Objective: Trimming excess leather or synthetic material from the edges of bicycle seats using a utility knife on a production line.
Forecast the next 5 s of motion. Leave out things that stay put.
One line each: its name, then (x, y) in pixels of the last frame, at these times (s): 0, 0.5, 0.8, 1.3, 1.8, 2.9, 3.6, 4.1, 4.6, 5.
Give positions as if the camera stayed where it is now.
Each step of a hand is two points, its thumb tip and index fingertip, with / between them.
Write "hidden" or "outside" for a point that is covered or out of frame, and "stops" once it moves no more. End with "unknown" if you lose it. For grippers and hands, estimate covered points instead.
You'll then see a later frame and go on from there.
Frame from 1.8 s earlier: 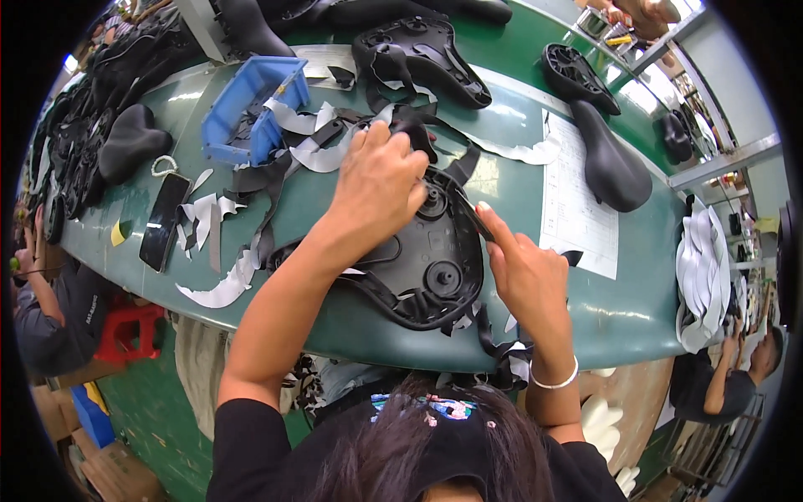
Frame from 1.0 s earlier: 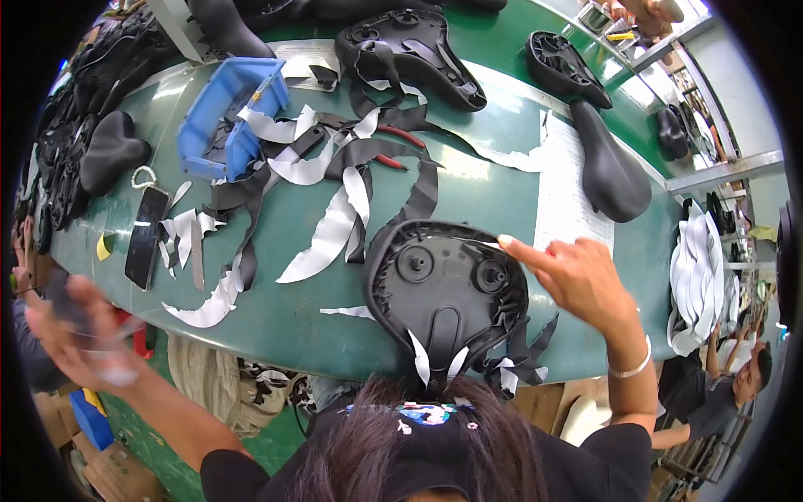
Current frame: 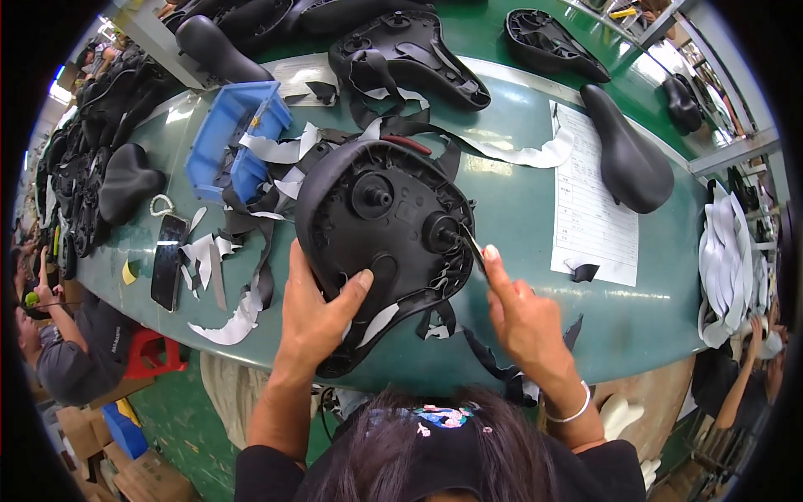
red utility knife: (478, 255) (487, 240) (500, 155) (488, 213) (542, 290) (553, 294) (502, 331) (536, 72) (554, 43) (648, 146)
black bicycle seat with plain underside: (383, 238) (391, 258) (410, 283) (425, 277) outside stops
black bicycle seat with green sticker: (552, 44) (552, 44) (552, 44) (552, 44) (552, 44) (552, 44) (552, 44) (552, 44) (525, 14) (573, 121)
black and white leather strip: (442, 314) (445, 309) (464, 181) (440, 185) (337, 128) hidden hidden hidden hidden hidden
bunch of leather scraps: hidden hidden hidden hidden hidden (377, 145) (441, 261) (431, 343) hidden hidden
left hand: (367, 278)/(337, 225) (403, 312)/(329, 262) (432, 370)/(428, 403) (445, 210)/(432, 210) (333, 157)/(353, 163) (369, 206)/(354, 199) (504, 297)/(505, 250) (397, 406)/(402, 384) (325, 353)/(321, 341) (332, 388)/(328, 373)
right hand: (493, 299)/(487, 250) (474, 258)/(495, 209) (479, 178)/(482, 138) (519, 243)/(491, 195) (532, 319)/(551, 268) (539, 317)/(544, 285) (481, 351)/(482, 318) (518, 72)/(524, 60) (539, 36)/(543, 38) (628, 164)/(631, 142)

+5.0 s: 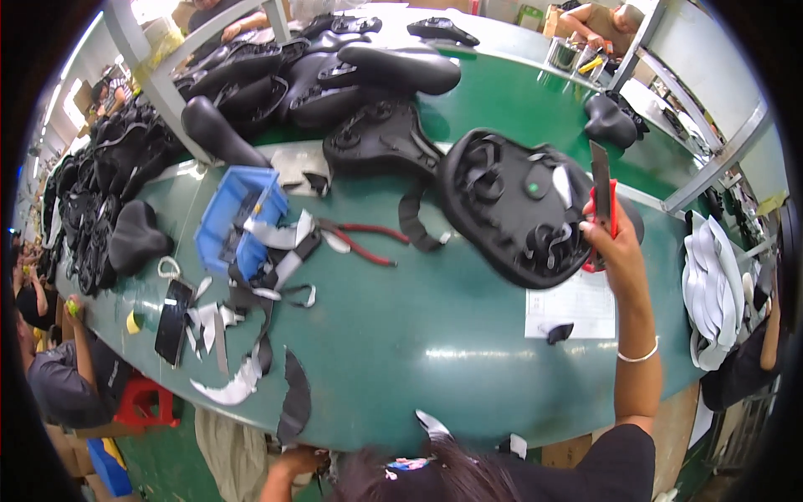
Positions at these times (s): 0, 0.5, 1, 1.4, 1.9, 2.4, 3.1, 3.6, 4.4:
red utility knife: (602, 205) (441, 314) (477, 355) (496, 387) (459, 323) (451, 361) (447, 321) (484, 366) (479, 376)
black bicycle seat with green sticker: (514, 207) (356, 380) (361, 358) (351, 390) (383, 388) (372, 389) (373, 351) (417, 401) (394, 352)
black and white leather strip: hidden hidden hidden (433, 381) (426, 342) (374, 329) (308, 270) (101, 379) hidden
left hand: (325, 454)/(321, 441) (318, 336)/(333, 315) (342, 304)/(350, 293) (304, 367)/(307, 335) (395, 368)/(370, 341) (354, 300)/(360, 327) (309, 272)/(337, 283) (109, 320)/(122, 357) (391, 394)/(352, 341)
right hand: (585, 227)/(587, 205) (431, 340)/(429, 311) (494, 380)/(463, 349) (476, 410)/(490, 369) (441, 362)/(448, 309) (478, 391)/(459, 356) (490, 343)/(461, 319) (518, 391)/(485, 362) (482, 398)/(486, 362)

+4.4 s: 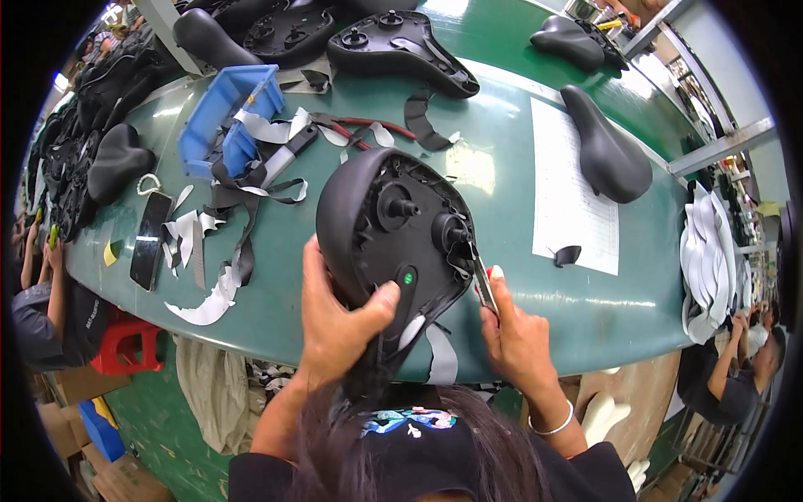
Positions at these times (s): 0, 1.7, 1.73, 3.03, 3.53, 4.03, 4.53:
red utility knife: (484, 285) (554, 58) (551, 59) (501, 213) (481, 199) (487, 288) (526, 177)
black bicycle seat with green sticker: (395, 245) outside stops
black bicycle seat with green sticker: (567, 44) (567, 44) (567, 44) (415, 162) (366, 206) (352, 245) (375, 266)
black and white leather strip: hidden hidden hidden hidden hidden (426, 236) (465, 207)
left hand: (393, 289)/(348, 228) (471, 147)/(470, 139) (481, 161)/(480, 151) (369, 137)/(383, 135) (364, 131)/(361, 133) (312, 194)/(311, 188) (342, 248)/(306, 193)
right hand: (486, 312)/(493, 270) (541, 63)/(544, 55) (539, 52)/(542, 45) (500, 219)/(491, 195) (499, 220)/(465, 185) (483, 311)/(492, 259) (498, 205)/(511, 160)

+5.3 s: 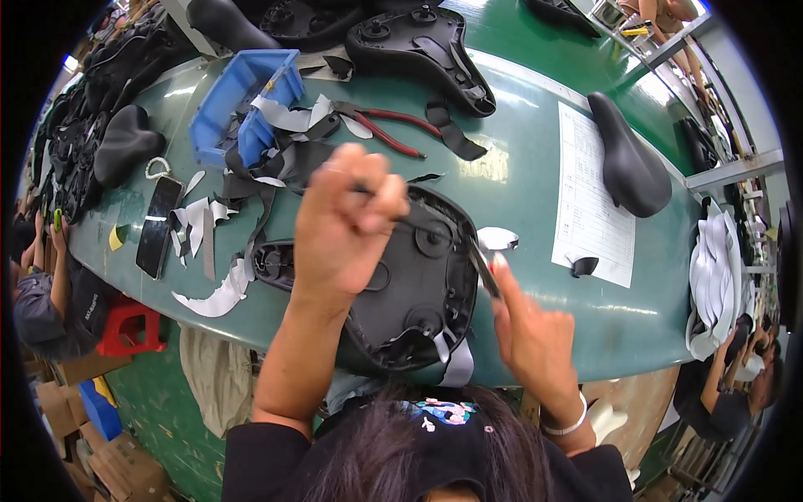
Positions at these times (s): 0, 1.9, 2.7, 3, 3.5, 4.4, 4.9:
red utility knife: (488, 276) (505, 341) (576, 52) (515, 1) (571, 33) (524, 223) (502, 318)
black bicycle seat with green sticker: (404, 282) outside outside outside outside hidden hidden
black bicycle seat with green sticker: (558, 13) (558, 13) (558, 13) (558, 13) outside (408, 215) (402, 252)
smooth black bicycle seat: (228, 24) (228, 24) (214, 55) (218, 71) (271, 7) stops
black and white leather strip: (314, 167) (190, 155) hidden hidden hidden hidden hidden
left hand: (356, 175)/(362, 188) (241, 158)/(220, 133) (232, 20)/(193, 43) (245, 3)/(227, 8) outside (412, 138)/(398, 143) (369, 176)/(357, 174)
right hand: (499, 310)/(497, 261) (495, 364)/(526, 316) (564, 50)/(571, 40) outside (559, 27)/(562, 29) (533, 239)/(510, 201) (500, 342)/(513, 295)

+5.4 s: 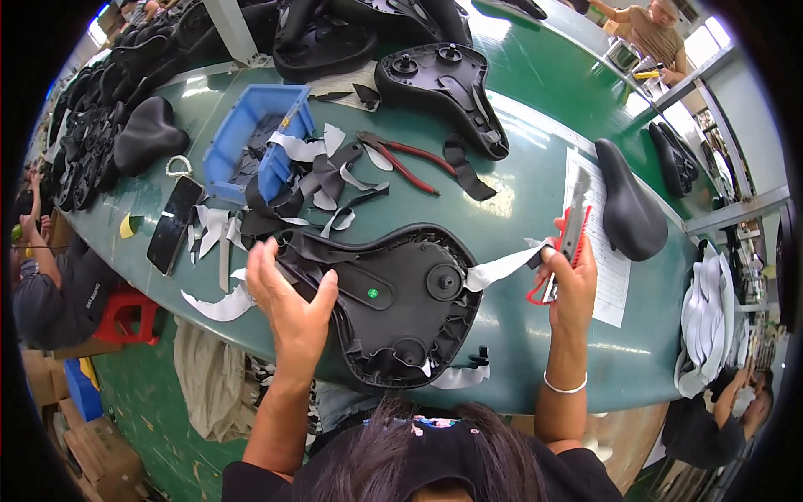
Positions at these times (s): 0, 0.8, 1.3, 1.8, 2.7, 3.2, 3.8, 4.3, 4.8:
red utility knife: (568, 238) (488, 305) (504, 261) (511, 306) (523, 367) (491, 336) (654, 203) (630, 138) (613, 152)
black bicycle seat with green sticker: (391, 301) (410, 306) (411, 270) (431, 314) (431, 314) (431, 314) (463, 104) (458, 12) (458, 12)
black bicycle seat with green sticker: (673, 157) (673, 157) (673, 157) (673, 157) (673, 157) (673, 157) (673, 157) (627, 116) (584, 77)
black and white leather strip: (504, 266) (363, 202) (379, 184) (211, 246) (345, 197) (305, 178) hidden hidden hidden
left hand: (329, 265)/(287, 231) (407, 192)/(412, 225) (360, 163)/(385, 180) (190, 201)/(229, 237) (351, 171)/(347, 172) (317, 167)/(323, 166) (382, 89)/(403, 95) (456, 52)/(443, 50) (481, 86)/(471, 95)
right hand: (541, 253)/(551, 218) (500, 338)/(502, 292) (529, 286)/(513, 248) (541, 331)/(522, 296) (518, 387)/(532, 347) (494, 354)/(496, 307) (631, 200)/(642, 185) (625, 129)/(630, 132) (603, 146)/(598, 139)

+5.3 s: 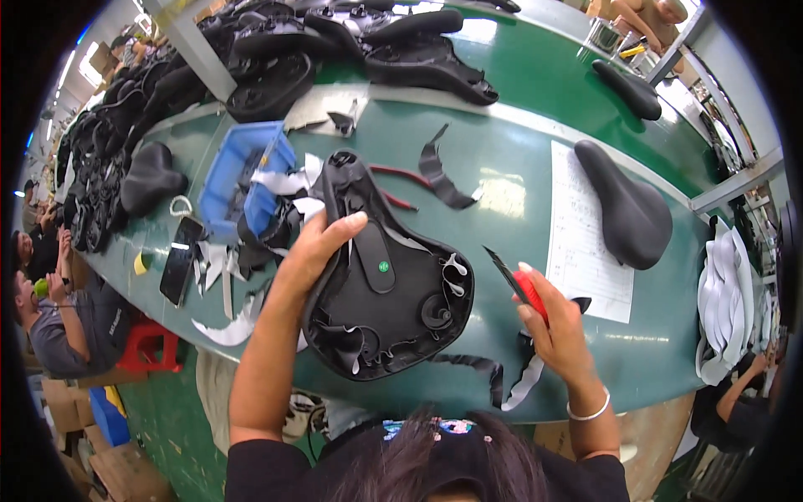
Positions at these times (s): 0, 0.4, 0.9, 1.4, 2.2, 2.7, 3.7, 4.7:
red utility knife: (521, 286) (486, 297) (514, 287) (434, 244) (437, 249) (441, 251) (480, 303) (499, 275)
black bicycle seat with green sticker: (383, 282) (384, 290) (386, 326) (386, 326) (386, 326) (386, 326) (404, 326) (409, 299)
black and white leather strip: hidden (435, 289) (435, 289) (415, 290) (411, 289) (412, 280) (417, 269) (357, 228)
left hand: (360, 215)/(370, 212) (384, 224)/(383, 222) (301, 315)/(308, 300) (480, 456)/(506, 452) (359, 314)/(355, 295) (255, 391)/(248, 399) (420, 234)/(415, 265) (347, 197)/(381, 212)
right hand: (514, 308)/(520, 268) (510, 330)/(488, 291) (479, 325)/(518, 265) (441, 279)/(423, 223) (438, 281)/(427, 225) (443, 283)/(437, 224) (498, 348)/(484, 305) (528, 290)/(505, 261)

